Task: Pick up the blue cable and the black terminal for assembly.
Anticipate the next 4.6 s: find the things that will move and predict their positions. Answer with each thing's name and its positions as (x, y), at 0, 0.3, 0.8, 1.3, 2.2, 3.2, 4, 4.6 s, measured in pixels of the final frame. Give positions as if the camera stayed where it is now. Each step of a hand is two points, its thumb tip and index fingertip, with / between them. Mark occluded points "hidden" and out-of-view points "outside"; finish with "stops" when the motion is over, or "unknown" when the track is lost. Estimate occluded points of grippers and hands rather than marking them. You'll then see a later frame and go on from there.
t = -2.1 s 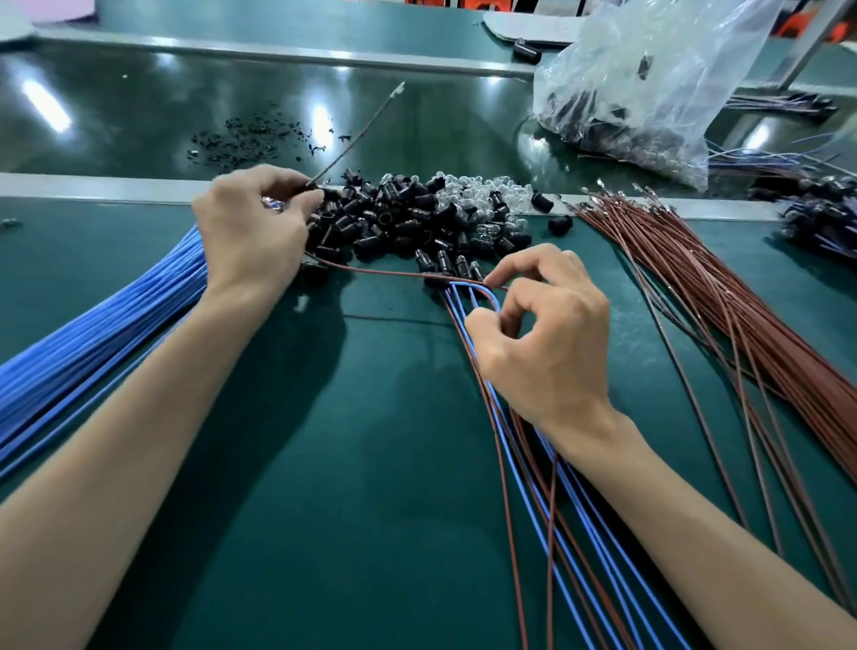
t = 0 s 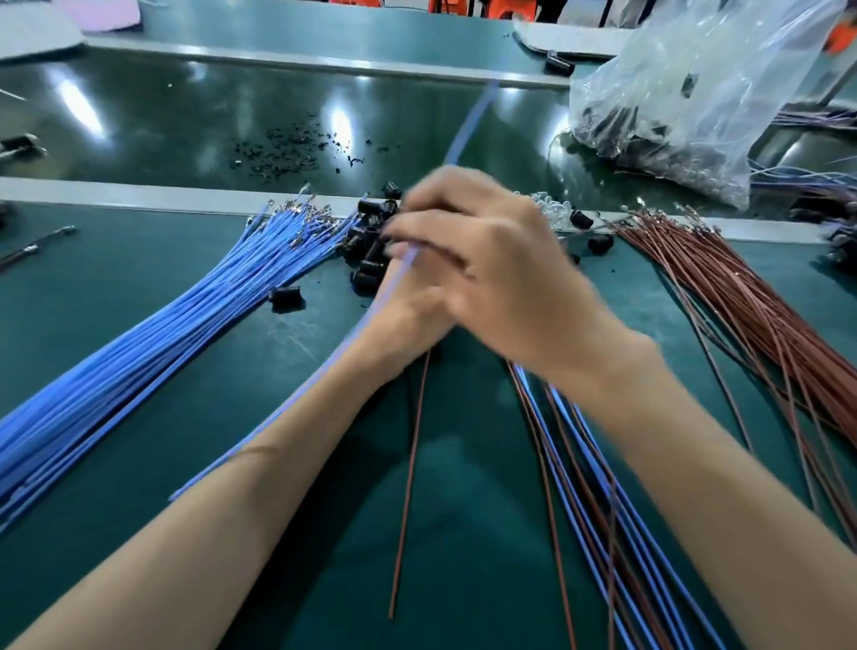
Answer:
brown cable: (426, 369) (397, 382) (432, 410) (449, 399) (437, 353) (447, 370) (461, 366) (471, 375)
blue cable: (371, 312) (513, 322) (610, 316) (583, 267) (615, 266) (605, 265) (602, 273) (592, 279)
black terminal cap: hidden (479, 306) (500, 368) (510, 344) (504, 295) (520, 313) (520, 316) (531, 322)
left hand: (399, 271)/(410, 264) (495, 297)/(493, 320) (520, 365)/(517, 374) (521, 342)/(540, 350) (519, 321)/(506, 291) (534, 336)/(530, 310) (543, 338)/(532, 315) (553, 342)/(529, 337)
right hand: (427, 247)/(393, 234) (597, 268)/(597, 242) (613, 301)/(627, 274) (605, 299)/(709, 197) (587, 263)/(586, 278) (561, 272)/(560, 293) (523, 300)/(530, 313) (580, 265)/(585, 283)

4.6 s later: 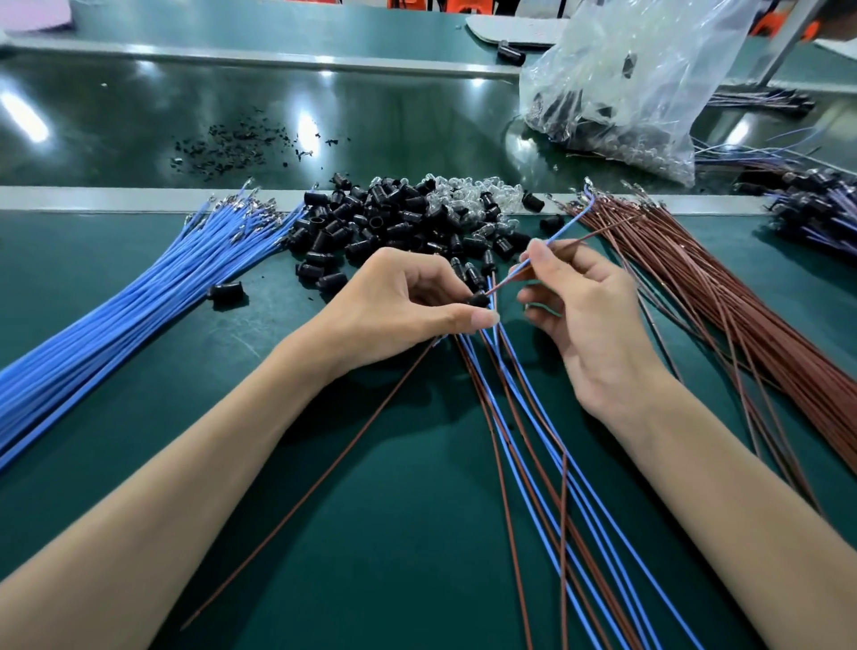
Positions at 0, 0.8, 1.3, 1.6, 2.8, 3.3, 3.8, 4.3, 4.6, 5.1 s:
brown cable: (419, 359) (447, 404) (432, 393) (429, 392) (398, 416) (388, 423) (368, 420) (356, 429) (343, 439) (332, 440)
blue cable: (536, 255) (504, 275) (524, 272) (537, 268) (480, 330) (449, 359) (423, 371) (395, 400) (368, 411) (341, 435)
black terminal cap: (477, 300) (497, 325) (493, 320) (495, 323) (495, 313) (493, 310) (489, 294) (489, 292) (484, 283) (490, 289)
left hand: (498, 318)/(477, 316) (519, 346)/(482, 344) (512, 340)/(483, 341) (514, 342)/(485, 344) (512, 330)/(479, 330) (511, 330)/(481, 327) (510, 314)/(483, 310) (511, 312)/(487, 308) (503, 295)/(487, 295) (505, 301)/(492, 305)
right hand: (525, 241)/(528, 258) (488, 285)/(486, 307) (515, 252)/(531, 264) (545, 226)/(543, 235) (507, 246)/(506, 267) (507, 256)/(495, 281) (493, 263)/(492, 262) (539, 236)/(520, 249) (501, 264)/(503, 276) (511, 251)/(511, 261)

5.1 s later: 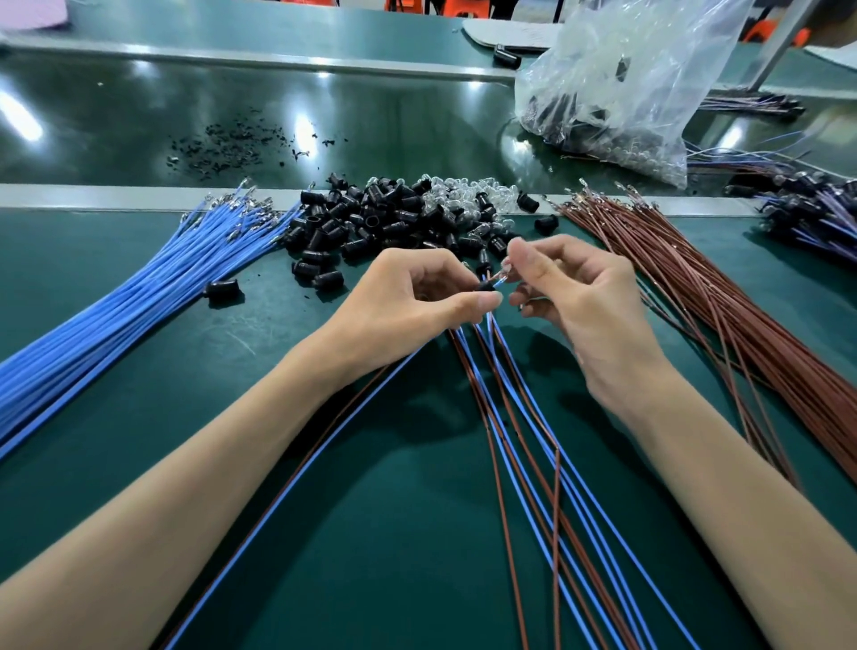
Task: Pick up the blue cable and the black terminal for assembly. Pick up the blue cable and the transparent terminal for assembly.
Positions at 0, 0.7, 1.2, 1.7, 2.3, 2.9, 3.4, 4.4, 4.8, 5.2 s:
brown cable: (325, 436) (312, 429) (302, 436) (336, 431) (334, 434) (336, 440) (320, 440) (302, 422) stops
blue cable: (335, 432) (320, 436) (311, 440) (340, 436) (344, 438) (353, 440) (335, 442) (311, 429) stops
transparent terminal: hidden hidden hidden hidden hidden (501, 201) (489, 280) (506, 276) (491, 281) (488, 289)
left hand: (498, 298)/(485, 302) (496, 296)/(480, 316) (456, 287)/(448, 302) (439, 275)/(426, 292) (445, 271)/(430, 290) (446, 271)/(438, 287) (477, 294)/(474, 304) (478, 279)/(468, 307) (478, 284)/(470, 314) (478, 281)/(466, 320)
right hand: (504, 249)/(504, 259) (493, 274)/(500, 284) (478, 211)/(477, 239) (427, 236)/(433, 247) (496, 222)/(487, 209) (508, 198)/(492, 188) (491, 285)/(491, 282) (508, 280)/(505, 261) (494, 292)/(494, 275) (490, 300)/(487, 284)

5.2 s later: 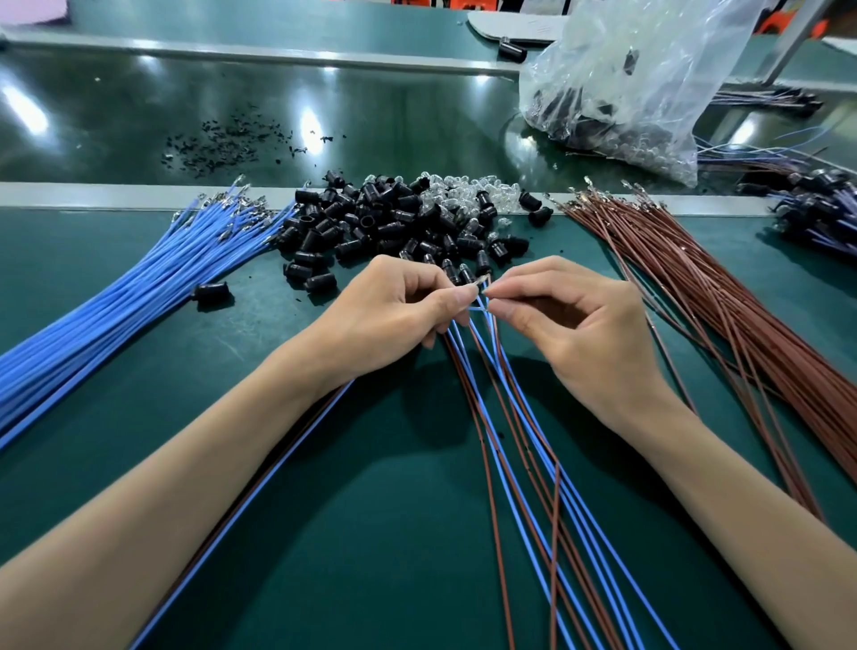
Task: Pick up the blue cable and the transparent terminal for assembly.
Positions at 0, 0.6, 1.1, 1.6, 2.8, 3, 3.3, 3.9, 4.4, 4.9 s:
brown cable: (295, 430) (292, 430) (294, 428) (292, 431) (292, 431) (295, 432) (299, 435) (311, 434) (323, 439) (338, 438)
blue cable: (304, 437) (301, 437) (302, 435) (300, 437) (299, 438) (301, 438) (306, 440) (317, 440) (330, 445) (346, 443)
transparent terminal: (486, 295) (484, 301) (485, 285) (488, 294) (487, 298) (487, 295) (487, 291) (493, 292) (498, 282) (506, 288)
left hand: (476, 287)/(463, 327) (477, 285)/(455, 329) (480, 280)/(467, 322) (480, 281)/(466, 323) (479, 290)/(468, 327) (486, 285)/(471, 325) (483, 287)/(476, 321) (486, 285)/(501, 281) (502, 264)/(500, 272) (503, 293)/(505, 296)
right hand: (489, 306)/(485, 290) (486, 308)/(487, 288) (488, 297)/(491, 268) (488, 307)/(489, 276) (493, 303)/(489, 286) (496, 300)/(491, 287) (492, 305)/(487, 286) (495, 298)/(495, 278) (497, 295)/(502, 262) (498, 293)/(517, 258)

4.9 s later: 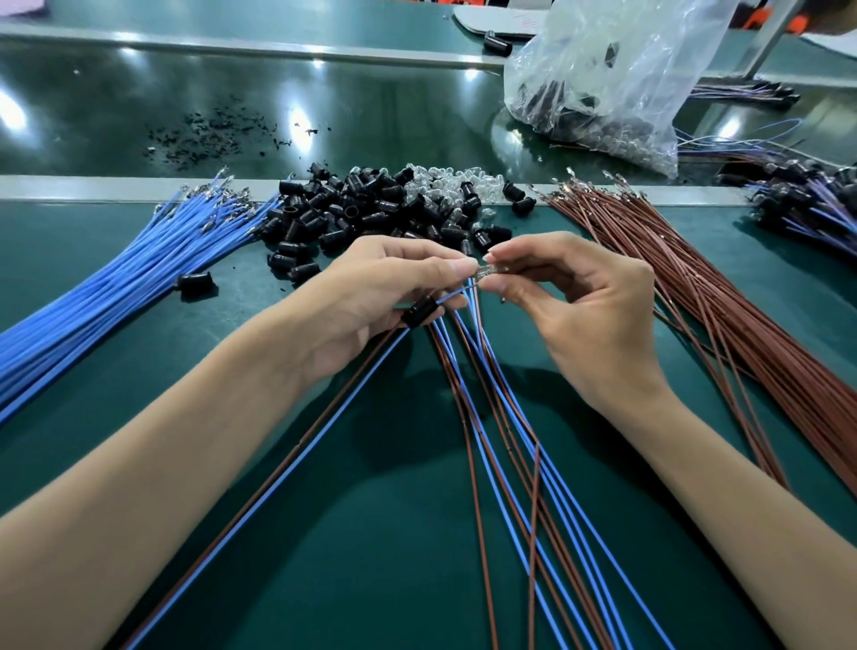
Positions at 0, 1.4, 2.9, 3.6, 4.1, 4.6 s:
brown cable: (321, 420) (293, 436) (254, 415) (271, 399) (280, 395) (451, 440)
blue cable: (329, 425) (316, 446) (279, 425) (280, 408) (288, 400) (448, 446)
black terminal cap: (419, 312) (392, 346) (431, 303) (480, 309) (486, 291) (478, 243)
transparent terminal: (486, 271) (472, 296) (493, 274) (506, 299) (495, 256) (485, 218)
left hand: (482, 275)/(485, 279) (463, 345)/(462, 326) (441, 335)/(419, 342) (477, 309)/(459, 353) (476, 307)/(439, 339) (480, 283)/(484, 309)
right hand: (478, 276)/(496, 241) (460, 307)/(462, 266) (491, 279)/(493, 239) (459, 328)/(449, 277) (464, 299)/(469, 283) (484, 259)/(496, 225)

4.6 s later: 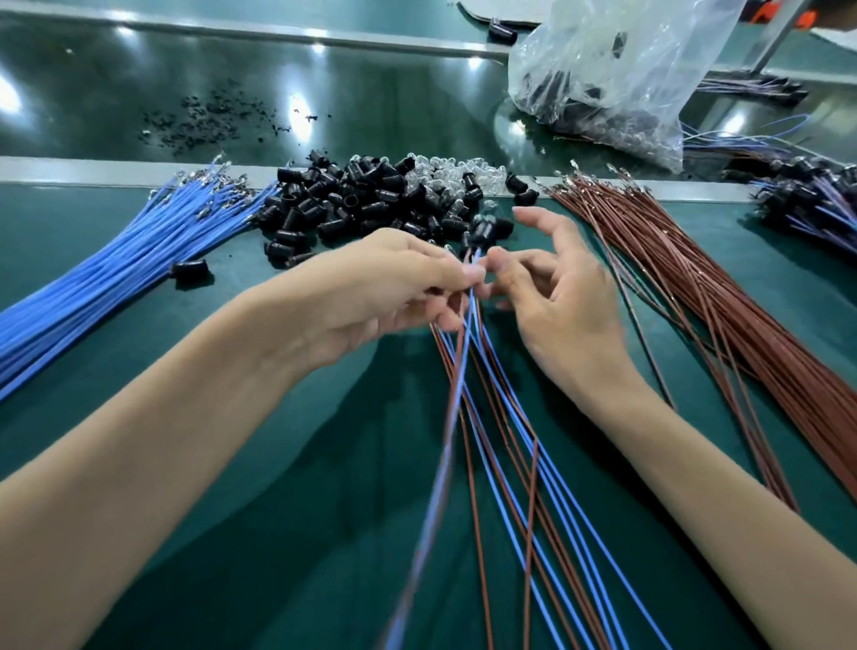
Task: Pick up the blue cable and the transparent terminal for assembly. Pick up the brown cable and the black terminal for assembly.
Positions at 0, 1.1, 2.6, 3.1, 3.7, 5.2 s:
brown cable: (449, 436) (555, 437) hidden hidden hidden hidden
blue cable: (446, 442) (556, 428) hidden hidden hidden hidden
transparent terminal: (487, 210) (476, 232) hidden hidden hidden hidden
black terminal cap: hidden hidden (472, 277) (468, 298) (460, 282) (462, 294)
brown cable: hidden hidden (544, 242) (554, 246) (558, 234) (492, 269)
left hand: (481, 277)/(484, 304) (419, 245)/(378, 286) (468, 283)/(484, 294) (458, 310)/(478, 307) (459, 290)/(469, 281) (486, 295)/(477, 311)
right hand: (486, 252)/(498, 218) (483, 249)/(486, 231) (564, 221)/(578, 216) (479, 261)/(466, 288) (515, 226)/(513, 239) (536, 220)/(525, 255)

